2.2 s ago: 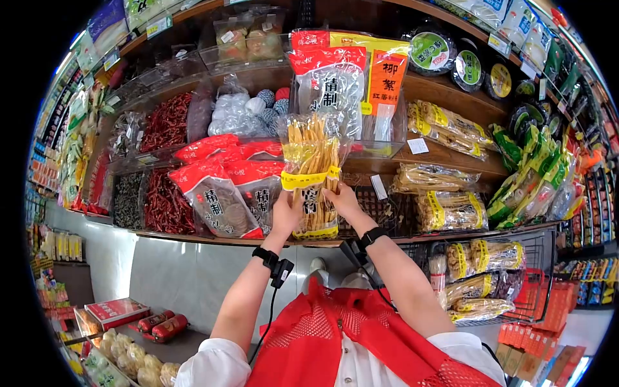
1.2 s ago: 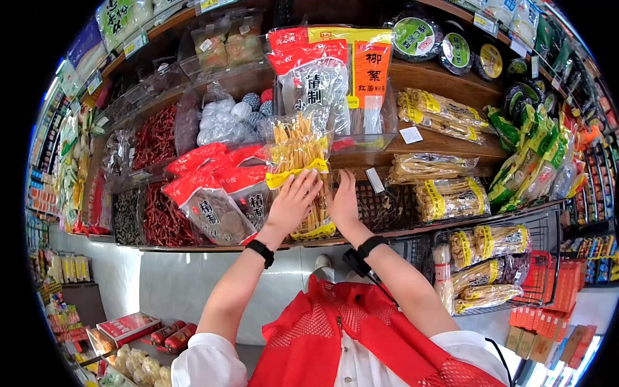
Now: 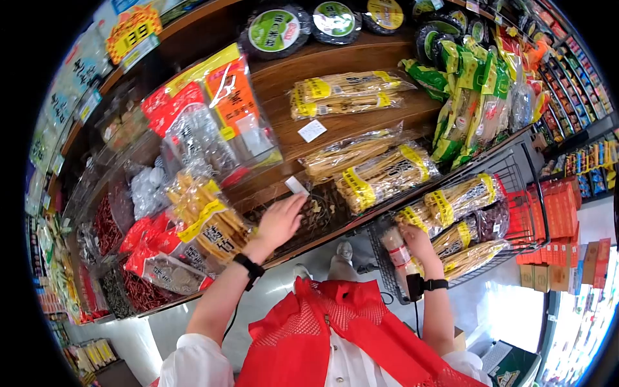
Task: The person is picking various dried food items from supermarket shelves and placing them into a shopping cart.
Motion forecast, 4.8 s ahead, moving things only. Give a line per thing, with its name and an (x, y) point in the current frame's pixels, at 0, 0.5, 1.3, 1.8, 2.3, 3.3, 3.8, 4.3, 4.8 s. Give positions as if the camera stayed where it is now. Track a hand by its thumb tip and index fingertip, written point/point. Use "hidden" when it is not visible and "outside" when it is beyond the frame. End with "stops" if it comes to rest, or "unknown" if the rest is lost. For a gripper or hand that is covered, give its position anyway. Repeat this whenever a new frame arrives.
yellow-labelled bag of dried tofu sticks: (387, 176) (388, 175) (380, 176) (323, 173) (264, 215) (254, 202) (253, 202) (253, 199) (247, 192)
left hand: (298, 216)/(303, 195) (380, 189)/(369, 163) (374, 192)/(366, 185) (323, 215)/(316, 192) (256, 232)/(251, 218) (230, 203)/(214, 191) (257, 232)/(261, 224) (268, 225)/(269, 216) (302, 221)/(303, 212)
right hand: (404, 233)/(401, 226) (454, 235)/(451, 230) (447, 206)/(446, 199) (339, 181)/(341, 169) (268, 230)/(268, 208) (254, 198)/(260, 190) (252, 190)/(260, 181) (259, 187)/(263, 182) (373, 175)/(374, 167)

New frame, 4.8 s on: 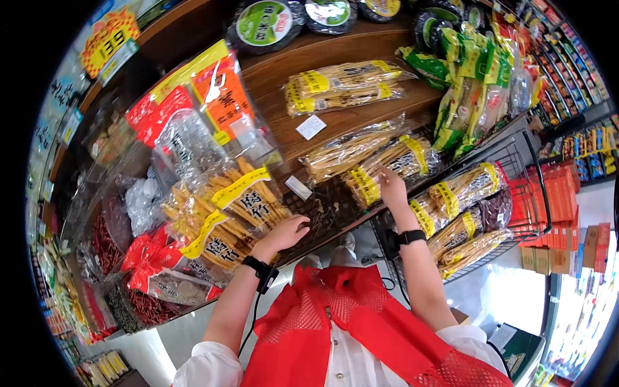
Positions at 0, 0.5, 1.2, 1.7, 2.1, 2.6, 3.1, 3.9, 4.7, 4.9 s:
yellow-labelled bag of dried tofu sticks: (389, 170) (387, 170) (394, 165) (359, 181) (283, 244) (288, 306) (267, 236) (254, 228) (256, 226) (253, 231)
yellow-labelled bag of dried tofu sticks: (350, 150) (350, 150) (350, 150) (350, 150) (350, 150) (350, 150) (350, 150) (350, 150) (361, 169) (362, 172)
left hand: (307, 227)/(307, 217) (374, 177)/(368, 160) (395, 178)/(384, 163) (377, 231)/(366, 198) (277, 306)/(268, 289) (261, 335)/(256, 323) (248, 254)/(243, 250) (273, 241)/(263, 217) (311, 261)/(305, 242) (312, 253)/(305, 238)
right hand: (378, 174)/(378, 165) (410, 191)/(407, 182) (425, 183)/(427, 171) (389, 210)/(388, 190) (290, 289)/(288, 275) (282, 327)/(272, 322) (269, 247)/(281, 241) (275, 221)/(269, 210) (332, 186)/(329, 183) (347, 185)/(339, 180)

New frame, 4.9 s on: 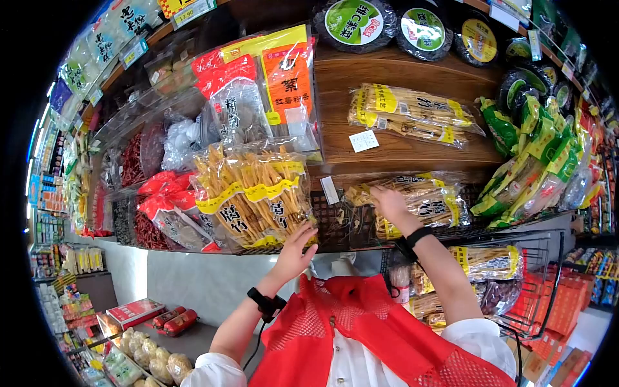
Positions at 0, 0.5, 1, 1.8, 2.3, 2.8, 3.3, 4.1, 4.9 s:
yellow-labelled bag of dried tofu sticks: (399, 192) (384, 224) (347, 164) (344, 196) (394, 197) (330, 178) (337, 179) (323, 183) (330, 177)
left hand: (315, 245)/(316, 229) (366, 217)/(384, 225) (365, 241)/(358, 207) (329, 235)/(323, 219) (326, 255)/(319, 224) (310, 260)/(308, 239) (284, 168)/(276, 149) (283, 169)/(277, 145) (295, 149)/(293, 134)
right hand: (377, 198)/(373, 190) (421, 261)/(412, 262) (403, 248)/(416, 194) (368, 228)/(372, 204) (377, 212)/(382, 194) (322, 179)/(330, 171) (331, 179)/(340, 175) (318, 186)/(327, 177) (333, 182)/(347, 178)

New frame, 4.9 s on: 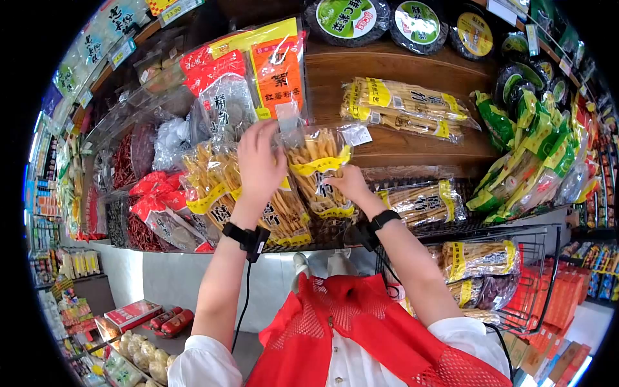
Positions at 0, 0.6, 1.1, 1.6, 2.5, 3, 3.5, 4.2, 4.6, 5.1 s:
yellow-labelled bag of dried tofu sticks: (322, 174) (327, 170) (325, 161) (314, 166) (314, 166) (314, 166) (314, 166) hidden hidden hidden
yellow-labelled bag of dried tofu sticks: (418, 204) (418, 204) (417, 204) (415, 191) (366, 182) (333, 192) (328, 205) (319, 197) (322, 188) (354, 162)
left hand: (284, 147)/(282, 131) (329, 176)/(335, 149) (336, 197)/(348, 174) (347, 236)/(354, 207) (359, 210)/(359, 195) (334, 208)/(336, 194) (311, 214)/(308, 206) (315, 225)/(317, 203) (334, 212)/(342, 188) (394, 230)/(413, 216)
right hand: (325, 179)/(340, 175) (329, 174)/(334, 163) (413, 211)/(420, 205) (421, 188)/(419, 192) (404, 198)/(407, 203) (389, 216)/(389, 211) (337, 222)/(342, 220) (329, 218)/(338, 208) (352, 212)/(355, 205) (466, 252)/(467, 249)

